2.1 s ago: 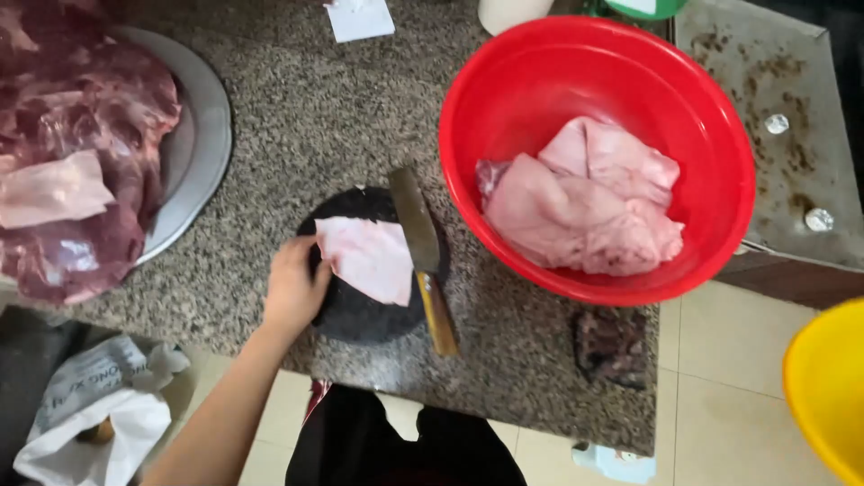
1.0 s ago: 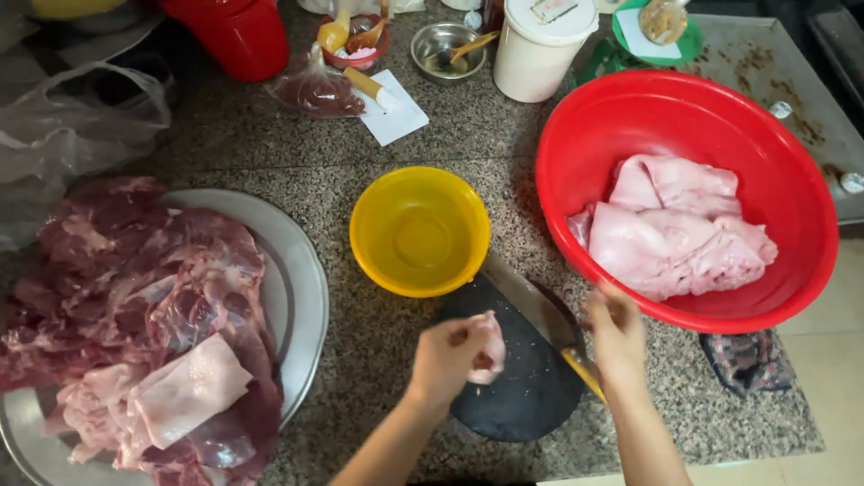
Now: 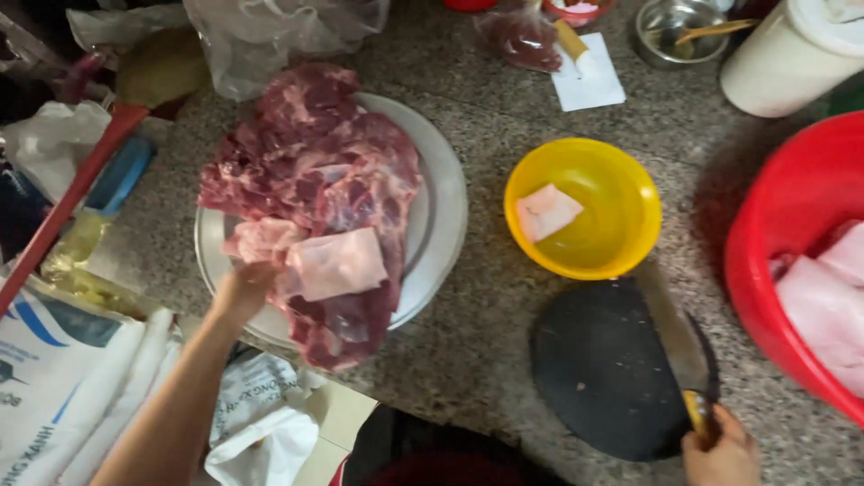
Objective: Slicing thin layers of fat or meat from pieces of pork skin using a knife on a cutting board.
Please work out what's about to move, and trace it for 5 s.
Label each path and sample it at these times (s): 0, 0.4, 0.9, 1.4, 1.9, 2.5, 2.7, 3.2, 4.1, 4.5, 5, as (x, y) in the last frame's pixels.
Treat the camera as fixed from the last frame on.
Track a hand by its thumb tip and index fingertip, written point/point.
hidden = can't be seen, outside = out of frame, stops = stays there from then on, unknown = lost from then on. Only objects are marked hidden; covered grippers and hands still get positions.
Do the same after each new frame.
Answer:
knife with wooden handle: (684, 371) (651, 386) (622, 429) outside outside outside outside (574, 433) (648, 480) outside outside
rectangular piece of pork skin: (337, 263) (336, 266) (336, 265) (457, 279) (623, 366) (685, 377) (639, 368) (621, 360) (629, 362) (614, 379) (670, 392)
left hand: (277, 273)/(282, 268) (321, 274)/(294, 248) (308, 260)/(299, 261) (441, 262)/(429, 254) (610, 337)/(601, 335) (671, 352)/(665, 354) (594, 349)/(585, 340) (551, 407)/(564, 383) (603, 376)/(620, 367) (656, 373)/(670, 382) (708, 379)/(687, 376)
right hand: (690, 436)/(717, 407) (637, 453)/(662, 442) outside/(634, 474) outside outside outside outside outside/(583, 478) outside outside outside

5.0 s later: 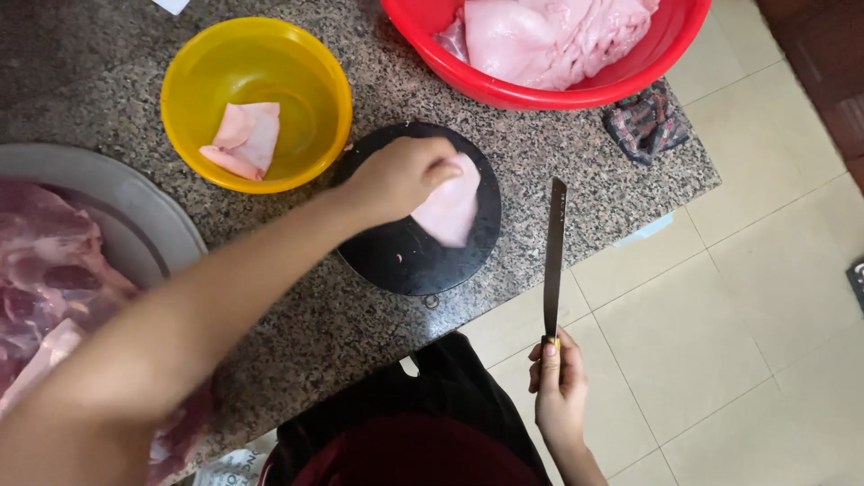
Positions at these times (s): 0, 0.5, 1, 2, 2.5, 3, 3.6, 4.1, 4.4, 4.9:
knife with wooden handle: (552, 290) (499, 281) (463, 282) (457, 254) (476, 238) (460, 275) (435, 317) (416, 299) (394, 276) (393, 267)
rectangular piece of pork skin: (448, 201) (417, 192) (420, 192) (422, 188) (426, 185) (409, 233) (409, 231) (413, 228) stops
left hand: (454, 168)/(444, 178) (397, 257)/(400, 238) (426, 281)/(411, 244) (420, 240)/(419, 230) (428, 213)/(420, 222) (397, 269)/(392, 281) (395, 311)/(395, 286) (389, 309)/(393, 295) (384, 307)/(395, 298) (381, 307)/(396, 292)
right hand: (551, 348)/(547, 325) (507, 336)/(509, 311) (498, 320)/(492, 299) (487, 279)/(475, 263) (510, 291)/(497, 274) (490, 316)/(482, 294) (476, 366)/(471, 334) (451, 345)/(449, 315) (428, 326)/(426, 297) (425, 319)/(425, 290)

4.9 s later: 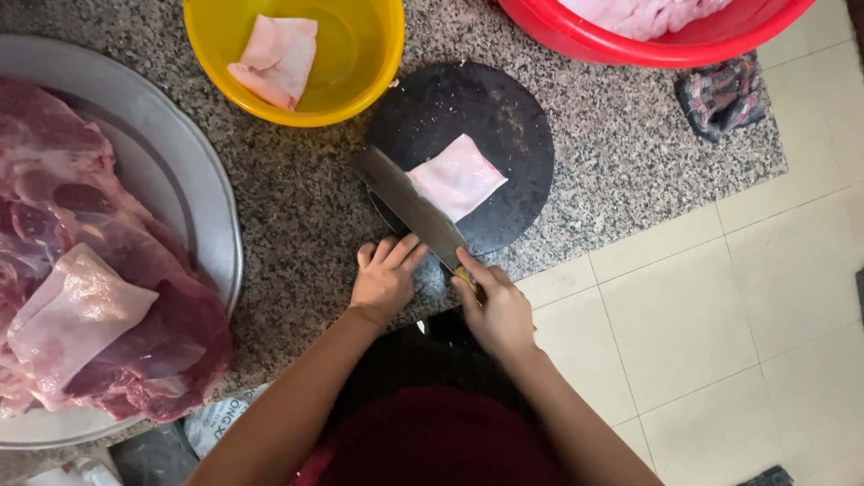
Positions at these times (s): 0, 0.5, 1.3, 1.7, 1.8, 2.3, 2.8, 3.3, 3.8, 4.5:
knife with wooden handle: (429, 227) (431, 225) (473, 237) (457, 247) (460, 262) (450, 269) (450, 253) (444, 266) (418, 231) (453, 258)
rectangular piece of pork skin: (455, 181) (454, 182) (453, 187) (451, 188) (446, 191) (439, 188) (439, 194) (441, 190) stops
left hand: (406, 266)/(424, 252) (401, 265)/(427, 246) (419, 192)/(410, 171) (406, 199)/(404, 209) (394, 209)/(394, 211) (407, 261)/(404, 235) (397, 259)/(413, 229) (395, 265)/(406, 237) (393, 257)/(407, 237) (393, 247)/(412, 229)
right hand: (457, 285)/(460, 254) (456, 280)/(459, 250) (499, 265)/(486, 248) (493, 290)/(483, 269) (492, 295)/(483, 272) (484, 320)/(480, 290) (481, 304)/(479, 276) (475, 319)/(474, 291) (439, 281)/(442, 250) (470, 305)/(476, 274)

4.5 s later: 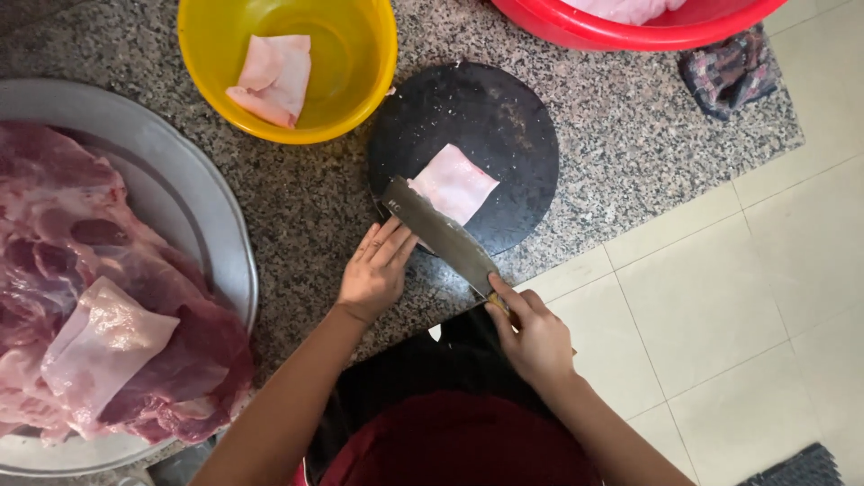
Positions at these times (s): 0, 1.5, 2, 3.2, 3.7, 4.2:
knife with wooden handle: (464, 259) (462, 268) (467, 268) (452, 226) (533, 224) (487, 231)
left hand: (404, 253)/(421, 233) (389, 227)/(381, 224) (411, 250)/(416, 231) (405, 247)/(424, 220) (410, 245)/(429, 221) (439, 251)/(443, 226)
right hand: (485, 305)/(489, 274) (489, 319)/(490, 291) (488, 317)/(489, 290) (467, 274)/(472, 247) (546, 256)/(532, 245) (510, 279)/(509, 258)

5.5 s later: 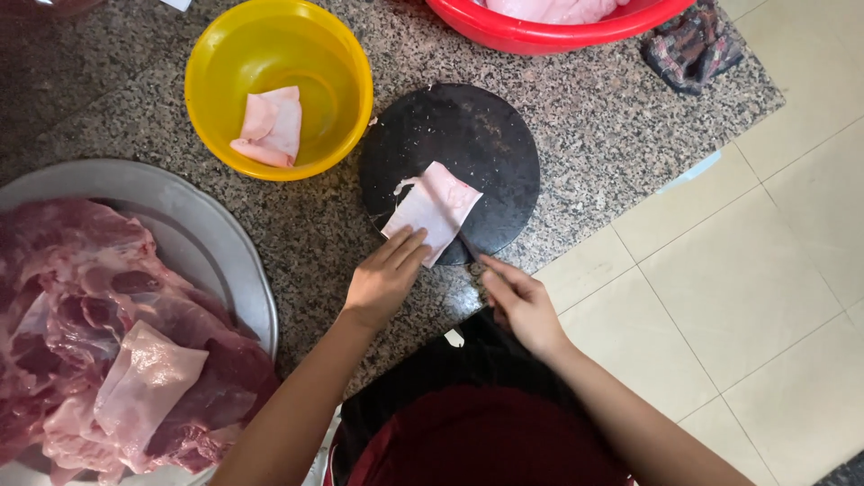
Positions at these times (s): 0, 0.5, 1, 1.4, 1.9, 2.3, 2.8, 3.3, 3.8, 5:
knife with wooden handle: (464, 243) (471, 258) (458, 238) (441, 215) (445, 211) (520, 205) (482, 247) (451, 207) (458, 205) (495, 219)
left hand: (417, 257)/(426, 247) (426, 260)/(430, 237) (424, 257)/(431, 233) (423, 255)/(434, 228) (423, 254)/(435, 228) (423, 254)/(434, 230) (441, 240)/(447, 221) (438, 242)/(448, 217) (436, 240)/(451, 213) (434, 241)/(451, 210)
right hand: (490, 275)/(484, 256) (498, 306)/(499, 283) (481, 285)/(483, 258) (461, 261)/(463, 234) (465, 250)/(466, 225) (541, 225)/(524, 240) (512, 297)/(513, 271) (475, 253)/(478, 228) (479, 246)/(481, 218) (529, 270)/(525, 243)

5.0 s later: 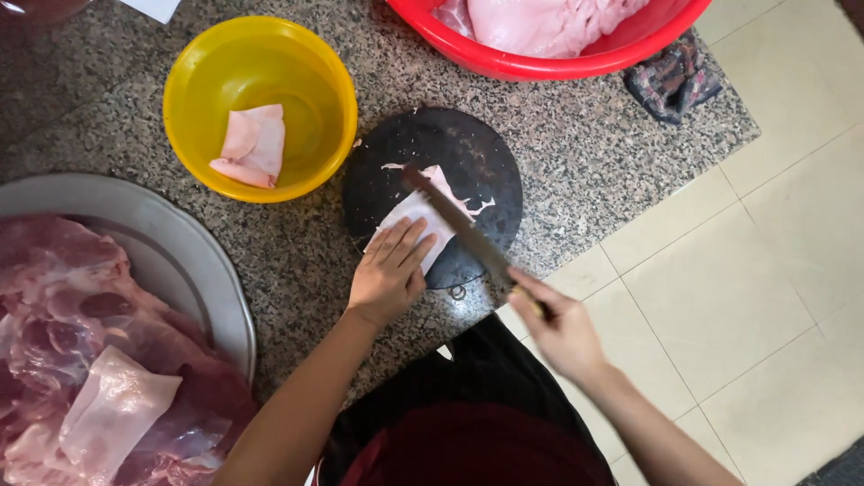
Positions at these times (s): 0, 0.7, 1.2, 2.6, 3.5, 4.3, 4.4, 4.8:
knife with wooden handle: (479, 246) (466, 228) (506, 248) (480, 228) (516, 222) (562, 280) (564, 279) (545, 266)
rectangular piece of pork skin: (417, 223) (417, 224) (423, 223) (419, 226) (420, 220) (418, 248) (444, 243) (419, 223)
thin strip of pork fat: hidden (434, 176) (438, 176) (439, 171) (438, 120) stops
left hand: (418, 265)/(435, 235) (419, 266)/(437, 235) (420, 265)/(438, 234) (417, 265)/(437, 232) (419, 262)/(434, 234) (452, 233)/(445, 217) (465, 225)/(452, 216) (395, 258)/(395, 255)
right hand: (512, 298)/(508, 271) (494, 270)/(490, 245) (540, 292)/(536, 265) (517, 270)/(512, 243) (540, 244)/(528, 236) (576, 323)/(570, 298) (577, 324)/(571, 300) (556, 314)/(552, 290)

